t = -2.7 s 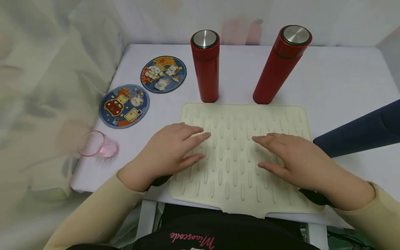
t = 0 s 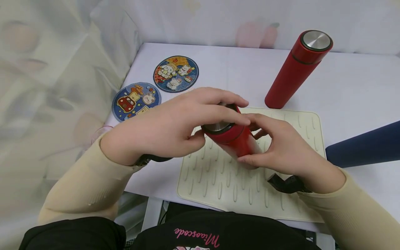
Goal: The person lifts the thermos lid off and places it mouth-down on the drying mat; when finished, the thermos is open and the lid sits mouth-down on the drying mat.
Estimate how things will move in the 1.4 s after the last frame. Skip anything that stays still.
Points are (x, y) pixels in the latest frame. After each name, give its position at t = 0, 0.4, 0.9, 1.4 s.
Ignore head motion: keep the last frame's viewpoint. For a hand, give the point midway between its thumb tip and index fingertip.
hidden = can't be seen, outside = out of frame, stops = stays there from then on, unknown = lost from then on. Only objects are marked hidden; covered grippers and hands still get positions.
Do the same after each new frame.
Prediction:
red thermos lid with steel top: (223, 127) (220, 128) (219, 129) (215, 123)
left hand: (217, 122) (223, 130) (218, 137) (222, 121)

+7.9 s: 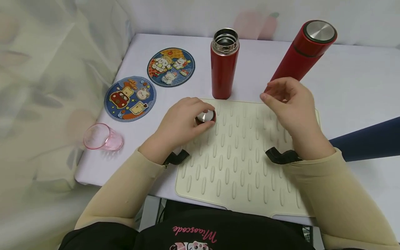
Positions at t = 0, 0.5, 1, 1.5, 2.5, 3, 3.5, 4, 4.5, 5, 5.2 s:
matte red thermos body: (293, 69) (290, 73) (290, 75) (284, 87) (252, 141) (247, 144) (246, 141) stops
red thermos lid with steel top: (316, 37) (316, 38) (312, 43) (317, 47) (225, 136) (217, 139) (214, 138) (213, 136) (214, 136) (214, 136) (218, 136)
left hand: (210, 117) (220, 131) (230, 145) (226, 133) (224, 141) (218, 141) (217, 136) (218, 137) (214, 138) (213, 130) (209, 140)
right hand: (261, 90) (292, 70) (287, 69) (278, 86) (245, 143) (241, 146) (240, 145) (245, 141) stops

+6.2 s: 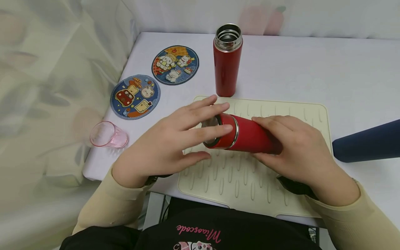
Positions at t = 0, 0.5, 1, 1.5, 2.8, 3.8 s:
matte red thermos body: (252, 136) (251, 137) (258, 132) (301, 87) (302, 69) (304, 67)
red thermos lid with steel top: (219, 132) (217, 134) (206, 125) (217, 130) (244, 140) (243, 140)
left hand: (216, 141) (214, 140) (206, 125) (218, 131) (244, 143) (243, 144)
right hand: (249, 138) (249, 139) (258, 135) (295, 90) (302, 66) (307, 78)

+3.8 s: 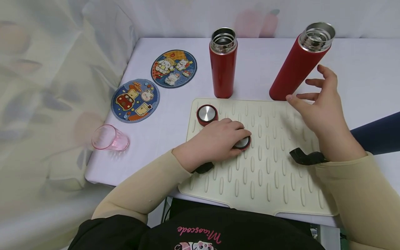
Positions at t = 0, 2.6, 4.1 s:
dark blue thermos body: (377, 136) (328, 131) (270, 151)
dark blue thermos lid with steel top: hidden (375, 104) (235, 146)
left hand: (241, 143) (238, 136) (241, 151)
right hand: (301, 78) (316, 133) (264, 152)

